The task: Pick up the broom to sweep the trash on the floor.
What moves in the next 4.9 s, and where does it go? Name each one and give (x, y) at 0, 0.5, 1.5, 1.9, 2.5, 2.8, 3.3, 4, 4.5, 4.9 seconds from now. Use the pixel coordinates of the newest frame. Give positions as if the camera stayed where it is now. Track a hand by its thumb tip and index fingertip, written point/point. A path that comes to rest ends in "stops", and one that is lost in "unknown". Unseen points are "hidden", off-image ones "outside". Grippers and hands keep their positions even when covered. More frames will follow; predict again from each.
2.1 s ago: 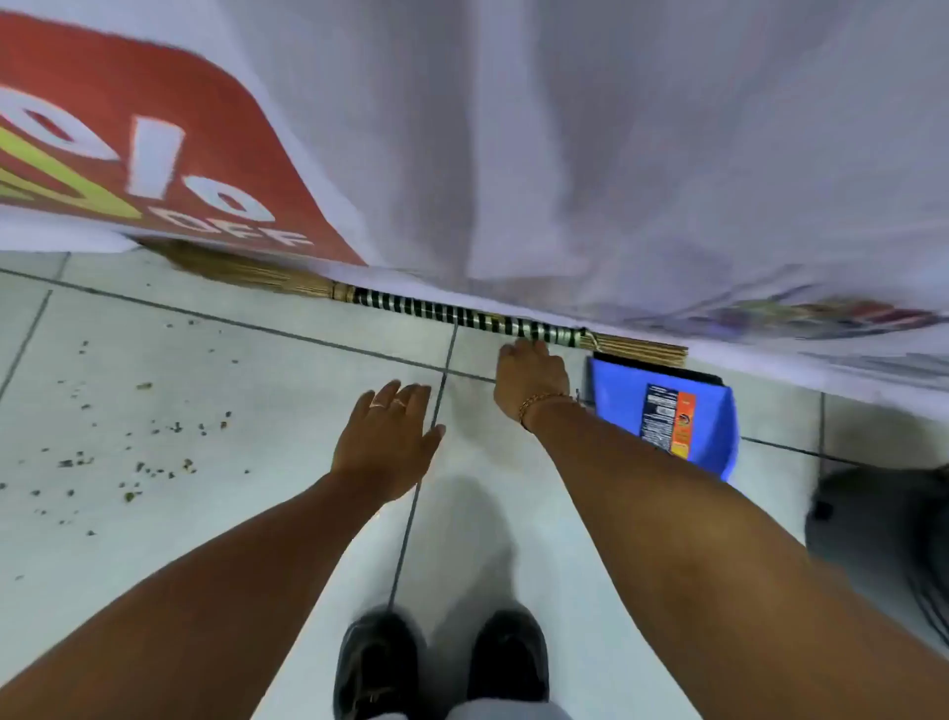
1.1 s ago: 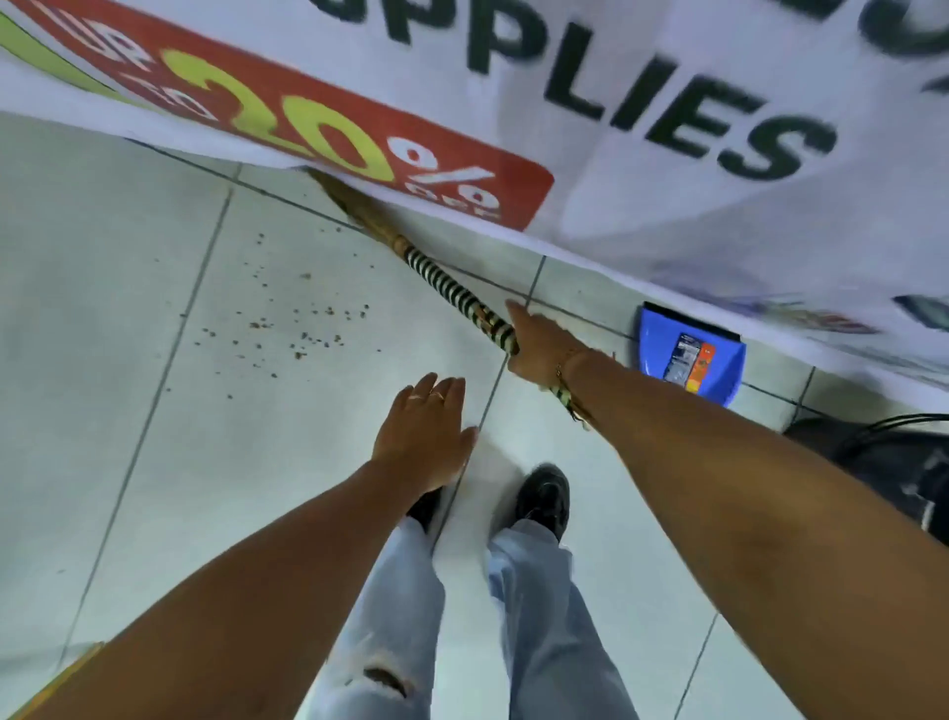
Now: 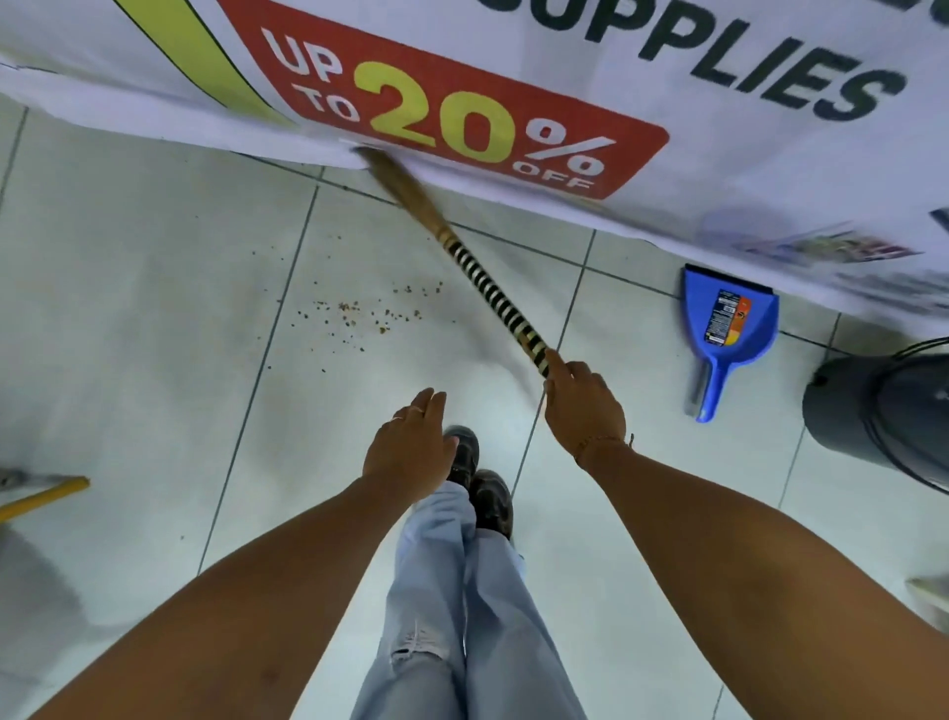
straw broom with striped handle: (488, 288) (478, 378) (384, 484) (315, 471) (301, 283) (319, 288) (305, 307) (296, 243) (299, 282) (215, 162)
brown trash crumbs: (360, 315) (360, 315) (360, 315) (327, 310) (315, 316) stops
left hand: (457, 433)/(439, 387) (440, 472)/(424, 427) (304, 533)/(302, 483) (254, 560)/(264, 502) (261, 466)/(264, 413) (275, 414)/(270, 371) (281, 375)/(267, 322) (274, 345)/(252, 305) (283, 364)/(262, 329) (238, 341)/(213, 315)
right hand: (556, 382)/(555, 348) (515, 415)/(517, 404) (414, 528)/(427, 511) (352, 511)/(363, 493) (371, 347)/(383, 318) (390, 339)/(399, 326) (414, 428)/(401, 384) (372, 286)/(375, 278) (435, 353)/(410, 326) (295, 208)/(295, 188)

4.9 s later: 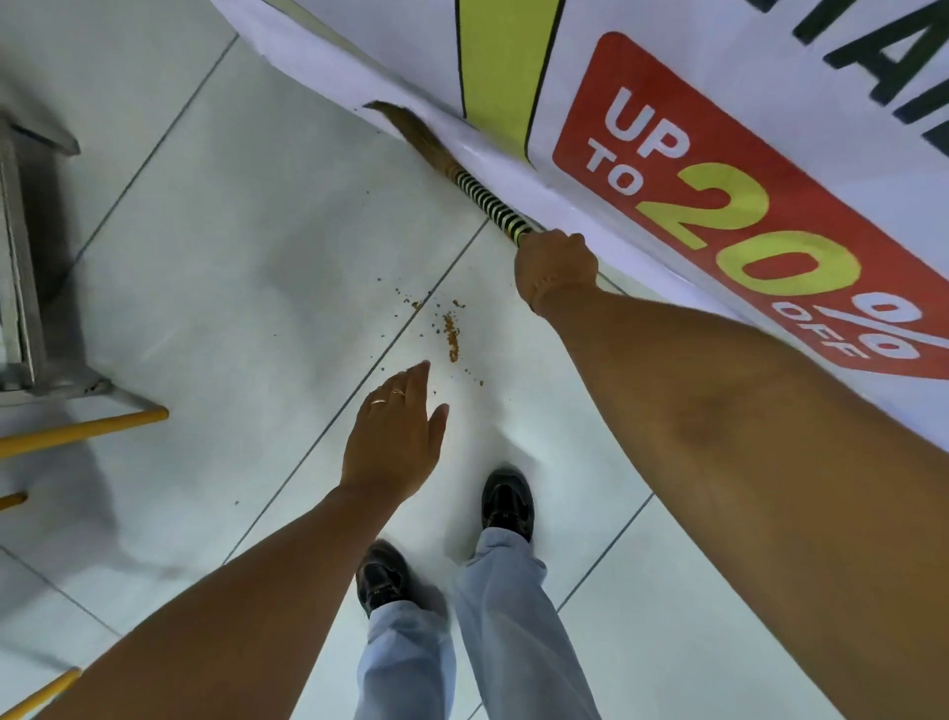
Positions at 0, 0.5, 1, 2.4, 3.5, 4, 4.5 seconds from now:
straw broom with striped handle: (489, 203) (499, 309) (499, 429) (364, 541) (451, 565) (428, 598) (386, 546)
left hand: (441, 407)/(418, 362) (452, 410)/(427, 366) (375, 545)/(358, 486) (256, 639)/(253, 582) (312, 665)/(314, 603) (307, 641)/(310, 577) (283, 599)/(284, 539)
right hand: (537, 270)/(538, 244) (576, 346)/(560, 329) (593, 554)/(579, 500) (367, 668)/(386, 620) (451, 686)/(470, 639) (380, 667)/(396, 646) (348, 610)/(363, 586)

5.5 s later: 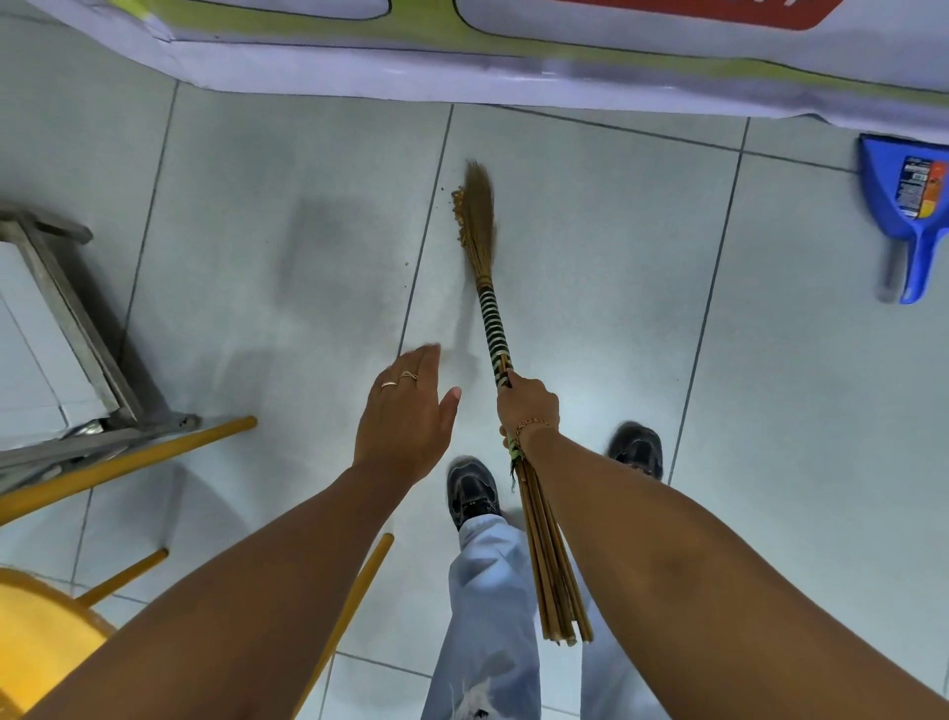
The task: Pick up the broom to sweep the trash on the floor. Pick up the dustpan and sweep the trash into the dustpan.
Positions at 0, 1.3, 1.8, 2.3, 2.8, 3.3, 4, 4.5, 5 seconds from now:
straw broom with striped handle: (494, 327) (612, 246) (709, 239) outside outside outside outside (911, 327) (660, 307)
blue plastic dustpan: (916, 193) (916, 193) (916, 193) (916, 193) (916, 193) (925, 181) outside (883, 206) (510, 331)
brown trash crumbs: (460, 212) (470, 240) stops
left hand: (455, 386)/(431, 344) (594, 291)/(562, 258) (680, 305)/(643, 259) outside outside outside/(888, 255) outside (801, 286)/(784, 244) (496, 401)/(466, 396)
right hand: (508, 388)/(503, 381) (701, 290)/(671, 267) (802, 333)/(775, 305) outside outside outside outside (925, 350)/(896, 377) (665, 358)/(673, 363)

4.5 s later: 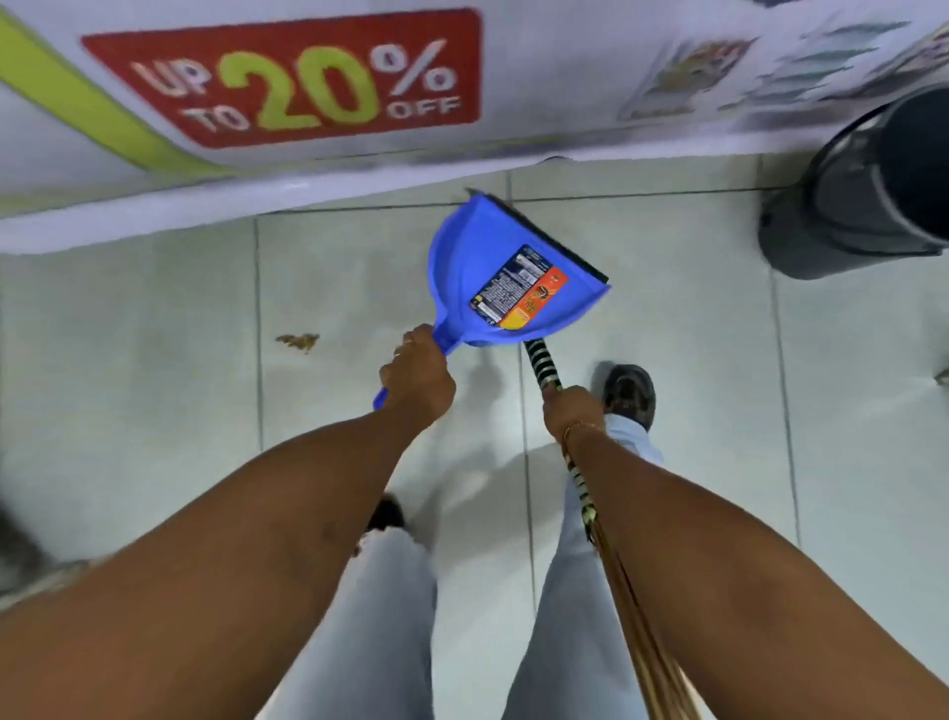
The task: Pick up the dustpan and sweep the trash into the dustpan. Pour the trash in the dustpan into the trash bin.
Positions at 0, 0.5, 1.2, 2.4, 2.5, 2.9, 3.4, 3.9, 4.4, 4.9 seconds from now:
straw broom with striped handle: (546, 368) (407, 380) (398, 391) (398, 419) (392, 412) (464, 402) (669, 391) (831, 287) (860, 221) (889, 225)
blue plastic dustpan: (507, 279) (288, 432) (274, 412) (254, 411) (254, 406) (362, 334) (612, 263) (871, 163) outside outside
brown trash crumbs: (298, 341) (298, 341) (298, 341) (262, 400) (264, 395) (372, 322) (600, 254) (835, 189) hidden hidden
left hand: (434, 368)/(422, 336) (279, 501)/(258, 500) (257, 476)/(233, 455) (245, 485)/(230, 477) (259, 478)/(241, 471) (356, 428)/(332, 412) (560, 356)/(543, 330) (820, 173)/(809, 157) outside outside/(935, 110)
right hand: (549, 388)/(555, 405) (415, 423)/(431, 422) (426, 423)/(427, 409) (423, 472)/(424, 442) (415, 468)/(419, 436) (478, 456)/(490, 438) (680, 451)/(676, 446) (871, 339)/(853, 338) (897, 265)/(876, 265) (929, 255)/(907, 252)

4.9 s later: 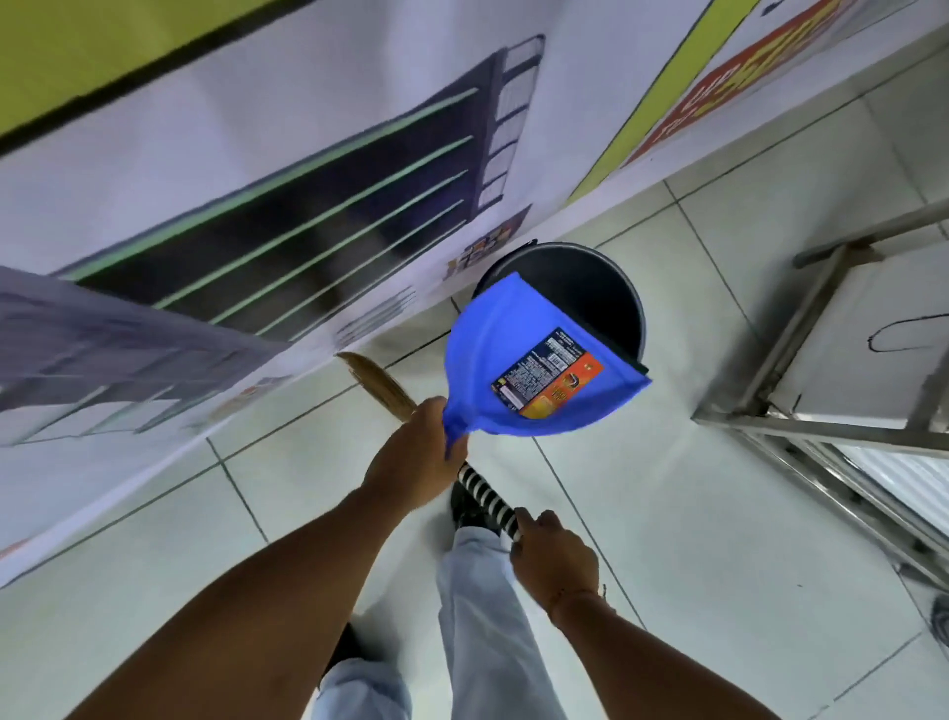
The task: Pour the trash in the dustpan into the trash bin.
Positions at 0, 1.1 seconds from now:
straw broom with striped handle: (486, 497) (225, 449)
blue plastic dustpan: (534, 365) (274, 525)
left hand: (458, 442)/(441, 421) (282, 596)/(268, 594)
right hand: (519, 541)/(517, 513) (282, 429)/(263, 414)

